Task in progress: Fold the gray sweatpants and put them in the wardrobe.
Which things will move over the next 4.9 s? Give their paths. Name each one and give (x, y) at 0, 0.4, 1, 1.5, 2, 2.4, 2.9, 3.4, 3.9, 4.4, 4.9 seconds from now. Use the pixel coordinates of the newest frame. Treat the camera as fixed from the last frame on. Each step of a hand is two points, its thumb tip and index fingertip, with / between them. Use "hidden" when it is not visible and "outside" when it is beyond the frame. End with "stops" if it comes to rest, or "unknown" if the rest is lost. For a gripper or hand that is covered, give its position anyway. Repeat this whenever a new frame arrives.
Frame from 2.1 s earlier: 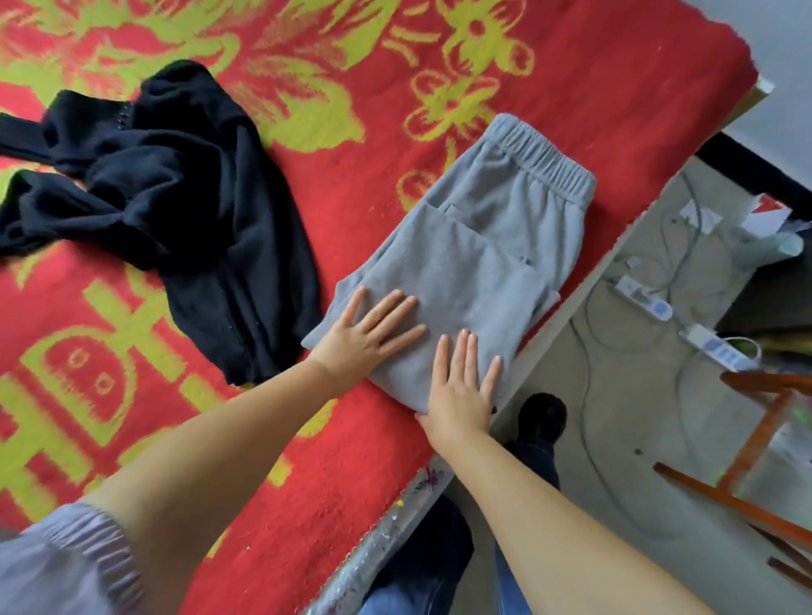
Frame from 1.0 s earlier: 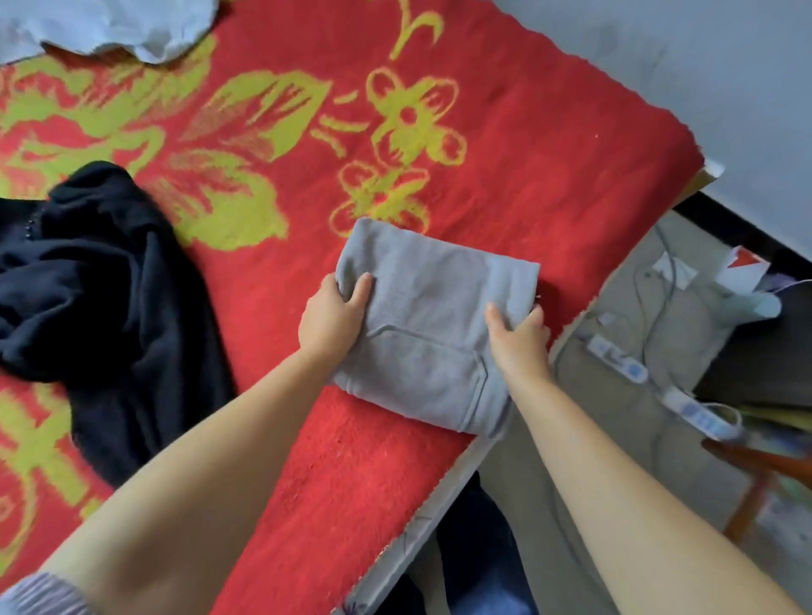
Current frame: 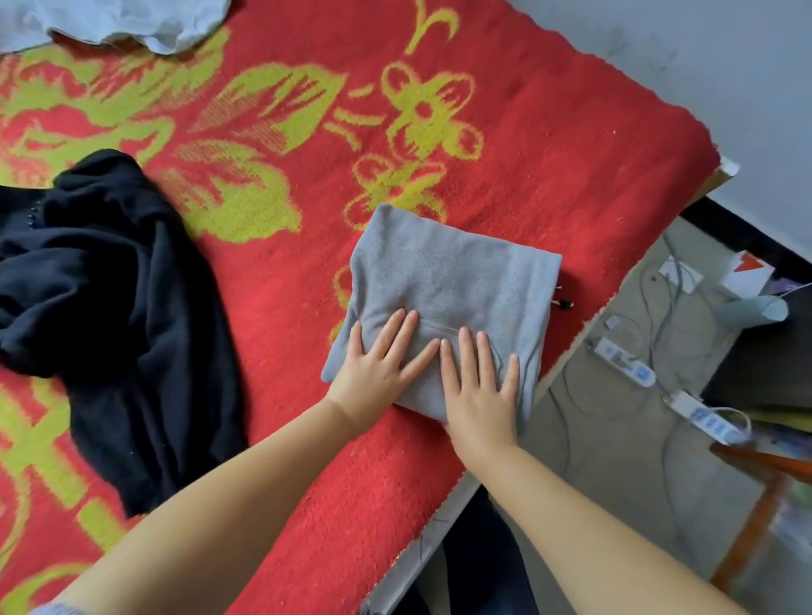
gray sweatpants: (447, 311) (440, 280) outside hidden hidden hidden hidden outside outside stops
left hand: (402, 362)/(428, 337) (389, 290)/(415, 259) outside unknown
right hand: (448, 408)/(447, 343) (488, 301)/(449, 250) outside unknown

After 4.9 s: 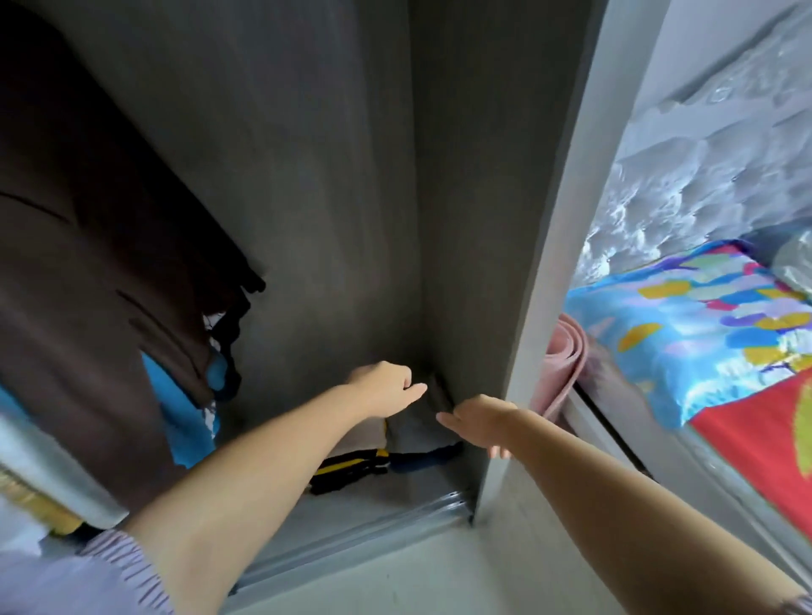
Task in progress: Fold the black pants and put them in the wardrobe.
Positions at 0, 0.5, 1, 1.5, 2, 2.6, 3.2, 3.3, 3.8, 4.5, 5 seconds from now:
left hand: (422, 381)/(402, 392) outside/(752, 552) outside outside outside outside outside outside outside outside outside
right hand: (448, 410)/(458, 412) outside outside outside outside outside outside outside outside outside outside

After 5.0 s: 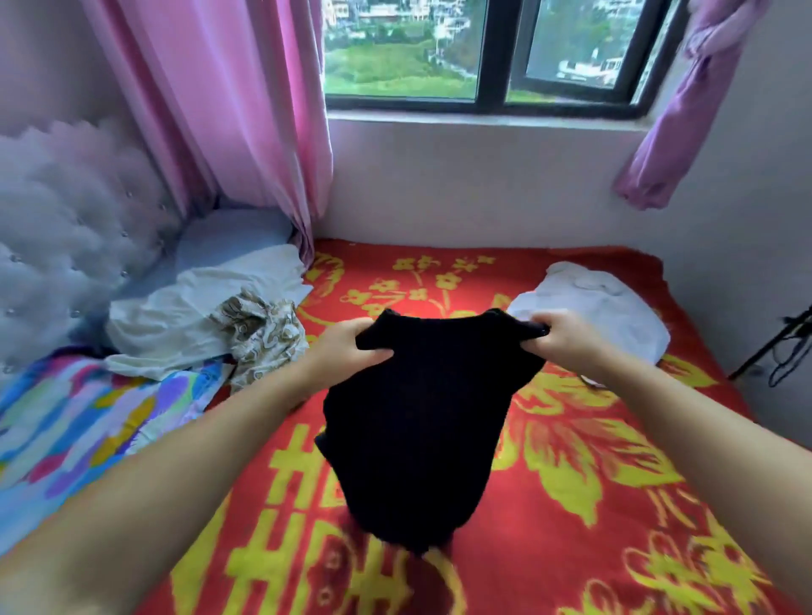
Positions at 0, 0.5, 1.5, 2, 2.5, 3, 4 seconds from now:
black knit garment with beads: (425, 412) (435, 394) (583, 426) (510, 445) (472, 409) (479, 469) (559, 423)
left hand: (392, 351)/(393, 342) (447, 251)/(456, 264) (584, 377)/(584, 317) (456, 336)/(467, 308) (483, 273)/(500, 292) (485, 320)/(530, 205) (556, 266)/(559, 272)
right hand: (527, 344)/(540, 347) (497, 267)/(490, 314) (634, 252)/(592, 258) (630, 249)/(606, 252) (528, 261)/(547, 306) (501, 311)/(460, 283) (622, 380)/(633, 388)

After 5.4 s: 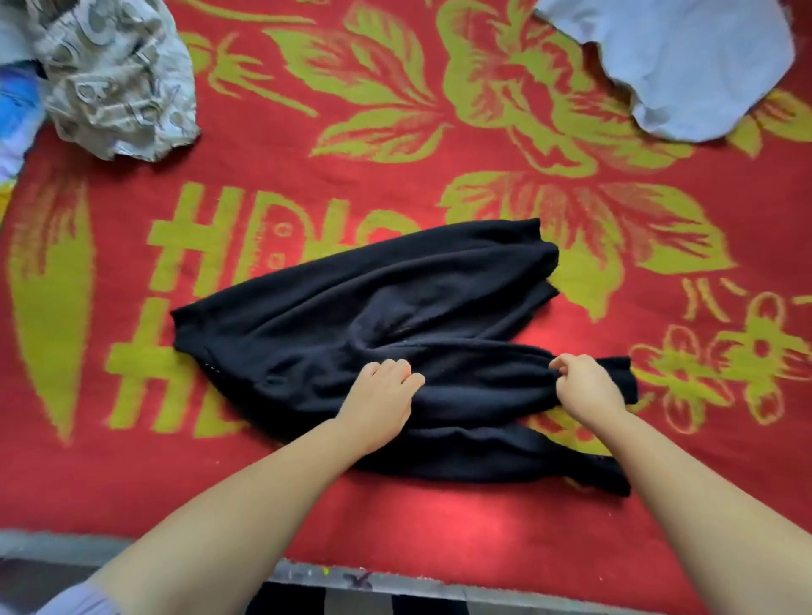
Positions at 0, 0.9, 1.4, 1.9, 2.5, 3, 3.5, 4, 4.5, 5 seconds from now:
black knit garment with beads: (400, 342) (406, 349) (382, 359) (392, 352) (375, 364) (377, 347) (380, 355) (380, 367) (376, 376) (386, 329)
left hand: (406, 393)/(419, 372) (301, 428)/(286, 435) (307, 459)/(310, 477) (372, 424)/(379, 376) (346, 469)/(357, 475) (403, 374)/(404, 342) (360, 410)/(386, 370) (333, 504)/(369, 450) (320, 467)/(339, 433) (308, 376)/(295, 398)
right hand: (569, 377)/(552, 365) (559, 461)/(568, 475) (563, 480)/(574, 505) (574, 400)/(569, 366) (633, 564)/(591, 526) (556, 282)/(546, 265) (557, 280)/(563, 281) (498, 456)/(510, 421) (558, 509)/(553, 508) (514, 278)/(507, 283)

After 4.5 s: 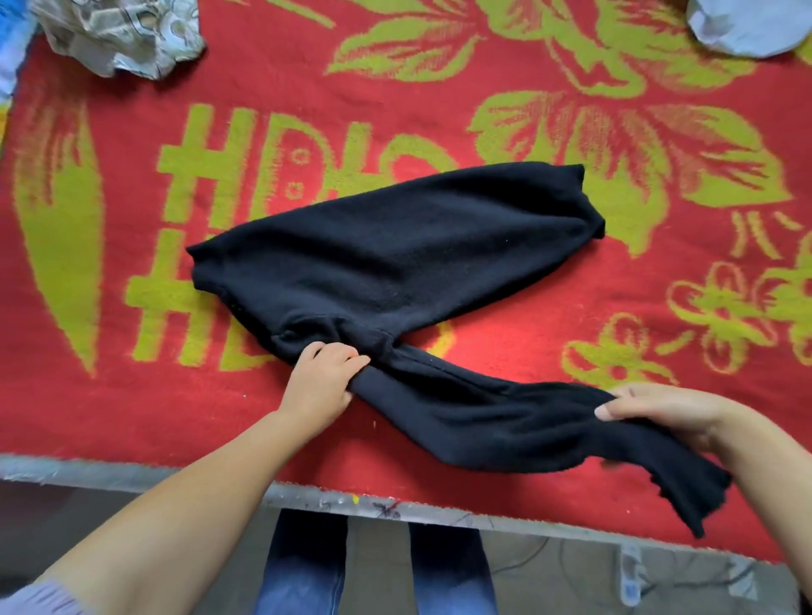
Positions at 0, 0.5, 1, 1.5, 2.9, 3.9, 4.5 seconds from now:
black knit garment with beads: (400, 304) (407, 260) (414, 259) (417, 250) (452, 310) (464, 305) (478, 293)
left hand: (342, 398)/(361, 365) (328, 307)/(315, 329) (234, 270)/(218, 264) (273, 229)/(259, 196) (400, 298)/(394, 293) (379, 365)/(426, 335) (437, 196)/(420, 203)
right hand: (595, 432)/(588, 433) (552, 198)/(540, 208) (352, 377)/(356, 305) (340, 344)/(351, 284) (460, 363)/(503, 333) (478, 408)/(459, 347) (557, 239)/(565, 226)

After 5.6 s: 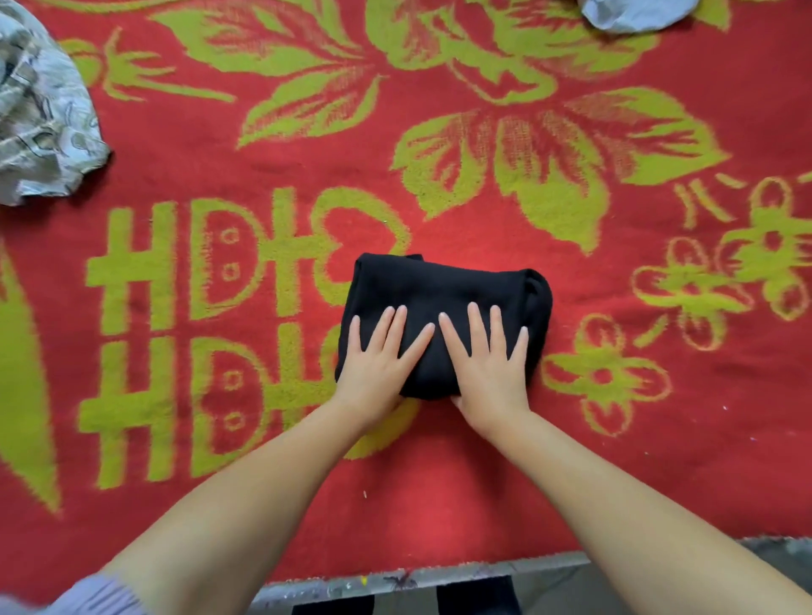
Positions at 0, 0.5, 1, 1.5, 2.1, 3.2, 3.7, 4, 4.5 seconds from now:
black knit garment with beads: (444, 323) (424, 286) outside hidden hidden outside outside stops
left hand: (388, 370)/(420, 320) (379, 318)/(396, 251) unknown
right hand: (454, 385)/(448, 310) (455, 314)/(429, 245) unknown

